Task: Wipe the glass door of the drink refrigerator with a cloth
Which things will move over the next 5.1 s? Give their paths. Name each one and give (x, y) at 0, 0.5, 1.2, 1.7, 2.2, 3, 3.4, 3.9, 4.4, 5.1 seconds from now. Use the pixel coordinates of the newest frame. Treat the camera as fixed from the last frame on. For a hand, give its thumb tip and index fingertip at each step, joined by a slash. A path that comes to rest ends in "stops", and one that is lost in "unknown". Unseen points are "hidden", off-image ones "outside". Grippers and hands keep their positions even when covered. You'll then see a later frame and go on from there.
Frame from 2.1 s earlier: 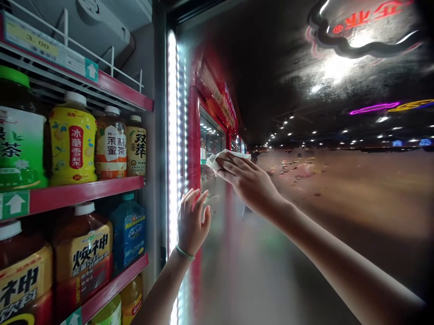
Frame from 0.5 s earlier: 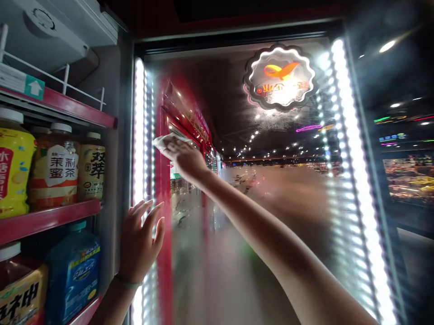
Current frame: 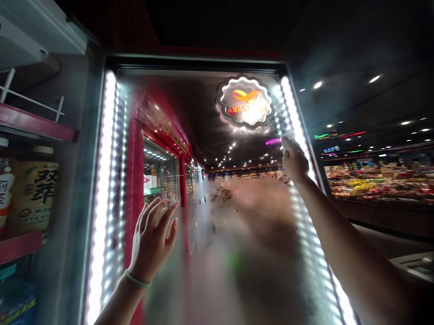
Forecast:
white wiping cloth: (290, 144) (145, 162) (267, 131) (271, 129) (257, 140) (249, 136) (243, 146) (252, 147) (259, 145) (250, 138)
left hand: (173, 219)/(179, 202) (155, 224)/(160, 206) (207, 202)/(216, 186) (242, 187)/(249, 170) (237, 196)/(244, 179) (225, 200)/(231, 183) (226, 202)/(232, 187) (232, 203)/(238, 187) (243, 203)/(251, 188) (241, 205)/(249, 189)
right hand: (287, 151)/(280, 138) (151, 175)/(132, 170) (261, 149)/(247, 137) (268, 146)/(252, 135) (262, 155)/(249, 144) (247, 153)/(232, 144) (245, 162)/(232, 154) (251, 165)/(238, 154) (273, 155)/(255, 144) (257, 151)/(243, 136)

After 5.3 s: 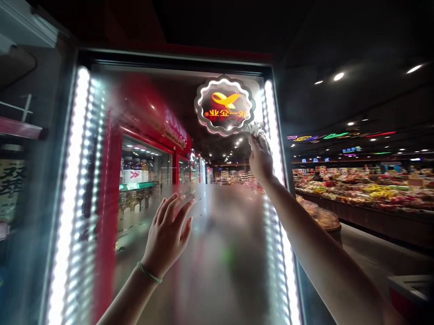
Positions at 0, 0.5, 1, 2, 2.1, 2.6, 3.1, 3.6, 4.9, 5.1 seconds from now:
white wiping cloth: (257, 134) (222, 157) (181, 171) (164, 194) (169, 187) (146, 199) (177, 202) (202, 185) (248, 193) (274, 191)
left hand: (186, 217)/(194, 201) (158, 234)/(162, 218) (138, 250)/(140, 231) (138, 252)/(142, 235) (138, 252)/(142, 235) (139, 259)/(143, 240) (157, 261)/(161, 243) (170, 252)/(175, 238) (175, 251)/(178, 238) (176, 251)/(179, 238)
right hand: (254, 149)/(246, 132) (220, 172)/(208, 155) (184, 185)/(168, 173) (169, 204)/(149, 197) (171, 200)/(153, 191) (157, 212)/(135, 202) (183, 214)/(164, 202) (207, 204)/(187, 190) (255, 210)/(241, 192) (271, 212)/(260, 191)

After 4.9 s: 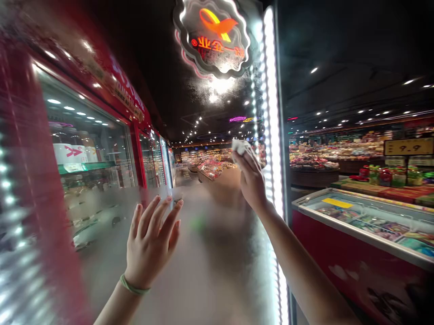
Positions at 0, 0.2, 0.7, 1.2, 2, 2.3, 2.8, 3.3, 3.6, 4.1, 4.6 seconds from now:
white wiping cloth: (243, 149) (265, 144) (255, 170) (251, 165) (233, 157) (237, 150) (221, 143) (266, 143) (190, 148) (167, 143) (241, 135)
left hand: (176, 219)/(181, 203) (176, 220)/(182, 203) (176, 222)/(183, 204) (176, 223)/(182, 204) (176, 224)/(182, 205) (173, 225)/(180, 207) (136, 234)/(139, 214) (137, 233)/(137, 213) (140, 231)/(139, 212) stops
right hand: (249, 164)/(237, 148) (260, 163)/(252, 146) (259, 181)/(250, 165) (252, 184)/(241, 168) (237, 176)/(222, 162) (234, 168)/(221, 151) (220, 162)/(205, 139) (261, 161)/(258, 141) (204, 165)/(181, 151) (180, 165)/(154, 145) (236, 157)/(228, 134)

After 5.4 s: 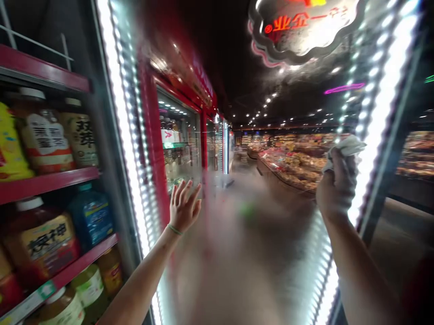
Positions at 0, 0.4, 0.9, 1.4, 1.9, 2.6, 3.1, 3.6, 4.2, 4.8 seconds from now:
white wiping cloth: (346, 148) (193, 142) (173, 144) (160, 150) (148, 155) (322, 157) (170, 138) (203, 127) (284, 112) (349, 114)
left hand: (197, 199)/(200, 186) (198, 200)/(201, 185) (176, 198)/(177, 184) (167, 192)/(170, 179) (136, 199)/(141, 191) (186, 187)/(190, 175) (141, 189)/(144, 175) (156, 185)/(158, 172) (207, 186)/(212, 171) (223, 183)/(230, 169)
right hand: (327, 172)/(333, 147) (202, 158)/(184, 149) (188, 158)/(167, 151) unknown

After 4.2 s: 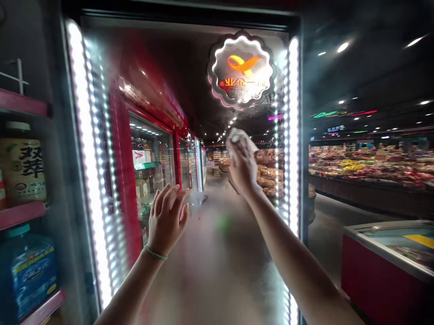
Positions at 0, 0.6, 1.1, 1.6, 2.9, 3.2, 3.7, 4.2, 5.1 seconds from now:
white wiping cloth: (239, 140) (278, 142) (248, 143) (216, 134) (272, 144) (288, 149) (139, 170) (150, 176) (118, 213)
left hand: (184, 205)/(188, 190) (199, 200)/(204, 186) (186, 204)/(189, 189) (147, 204)/(148, 188) (186, 202)/(190, 188) (197, 202)/(202, 188) (120, 217)/(122, 200) (119, 221)/(121, 204) (132, 272)/(133, 250)
right hand: (235, 158)/(227, 140) (270, 155)/(268, 137) (240, 159)/(233, 145) (210, 149)/(200, 136) (263, 162)/(258, 144) (277, 166)/(273, 147) (142, 188)/(130, 176) (155, 193)/(140, 181) (121, 224)/(96, 218)

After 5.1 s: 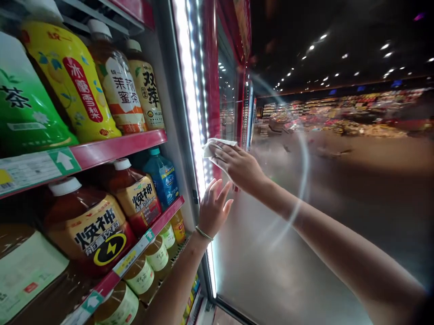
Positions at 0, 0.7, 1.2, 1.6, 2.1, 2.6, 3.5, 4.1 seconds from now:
white wiping cloth: (218, 149) (211, 160) (213, 163) (215, 162) (217, 176) (218, 179) (233, 157) (237, 163)
left hand: (229, 199)/(231, 183) (232, 210)/(230, 193) (215, 214)/(217, 202) (215, 215)/(217, 205) (215, 214)/(217, 205) (215, 211)/(218, 202) (222, 203)/(227, 191) (222, 209)/(225, 198)
right hand: (221, 159)/(201, 151) (216, 172)/(204, 164) (214, 181)/(204, 175) (219, 186)/(208, 178) (220, 191)/(210, 183) (225, 189)/(213, 182) (240, 173)/(223, 160) (241, 185)/(222, 172)

